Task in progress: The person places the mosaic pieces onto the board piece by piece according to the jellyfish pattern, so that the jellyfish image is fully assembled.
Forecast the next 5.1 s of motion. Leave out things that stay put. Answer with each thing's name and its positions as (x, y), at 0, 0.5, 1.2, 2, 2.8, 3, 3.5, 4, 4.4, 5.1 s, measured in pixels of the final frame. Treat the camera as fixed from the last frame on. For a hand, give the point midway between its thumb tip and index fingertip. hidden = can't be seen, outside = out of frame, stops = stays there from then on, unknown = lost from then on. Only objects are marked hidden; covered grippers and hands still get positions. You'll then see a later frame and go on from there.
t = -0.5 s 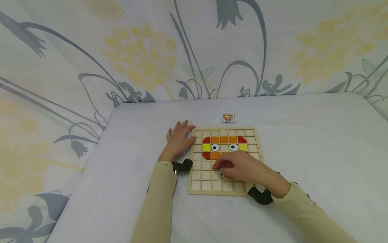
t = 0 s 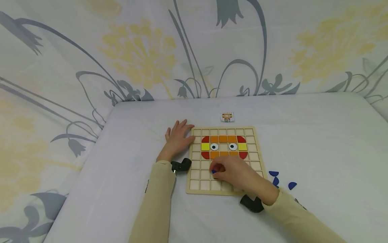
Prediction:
blue semicircle mosaic piece: (273, 173) (273, 173) (273, 173) (273, 173) (272, 167) (272, 163) (268, 162) (244, 175) (227, 178) (215, 186)
right hand: (213, 173) (213, 173) (223, 161) (264, 165) (270, 168) (273, 164) (266, 160) (243, 172) (226, 175) (215, 183)

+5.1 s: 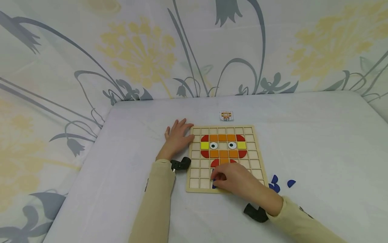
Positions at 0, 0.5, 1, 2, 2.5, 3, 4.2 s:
blue semicircle mosaic piece: (275, 180) (275, 180) (275, 180) (275, 180) (275, 180) (272, 174) (234, 173)
right hand: (214, 182) (216, 174) (231, 156) (266, 166) (274, 178) (271, 175) (233, 169)

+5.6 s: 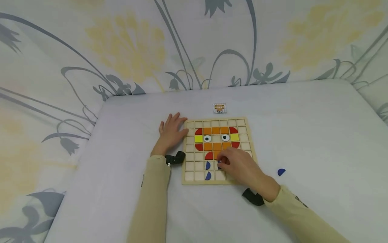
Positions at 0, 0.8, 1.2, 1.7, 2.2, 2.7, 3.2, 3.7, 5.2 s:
blue semicircle mosaic piece: (281, 171) (281, 171) (281, 171) (280, 173) (267, 160) (262, 157) (235, 158) (222, 173) (219, 177)
right hand: (219, 163) (244, 149) (266, 156) (278, 172) (270, 162) (260, 158) (235, 158) (222, 169) (219, 173)

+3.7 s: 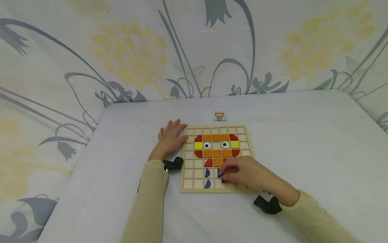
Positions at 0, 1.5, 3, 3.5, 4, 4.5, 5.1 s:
blue semicircle mosaic piece: (264, 186) (264, 186) (264, 186) (266, 179) (264, 167) (256, 163) (232, 168)
right hand: (224, 176) (220, 180) (263, 182) (263, 181) (263, 170) (255, 166) (232, 168)

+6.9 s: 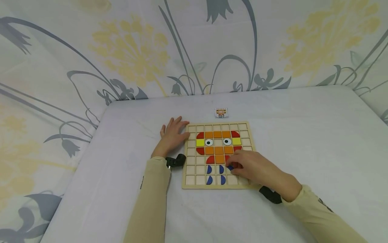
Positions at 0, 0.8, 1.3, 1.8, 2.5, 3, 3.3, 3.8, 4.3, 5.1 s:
blue semicircle mosaic piece: (274, 184) (274, 184) (274, 184) (274, 184) (267, 179) (266, 175) (259, 171) (239, 177) (234, 180) (233, 178)
right hand: (230, 171) (232, 166) (253, 161) (269, 175) (266, 181) (267, 178) (259, 175) (238, 175) (231, 177) (232, 179)

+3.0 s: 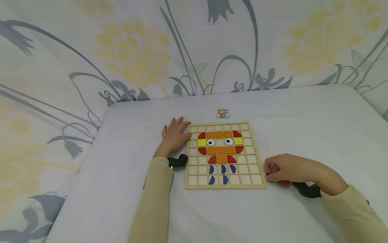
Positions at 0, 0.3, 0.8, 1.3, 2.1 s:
blue semicircle mosaic piece: (268, 174) (262, 171) (241, 177) (236, 180) (235, 177)
right hand: (269, 177) (261, 175) (240, 174) (233, 177) (234, 179)

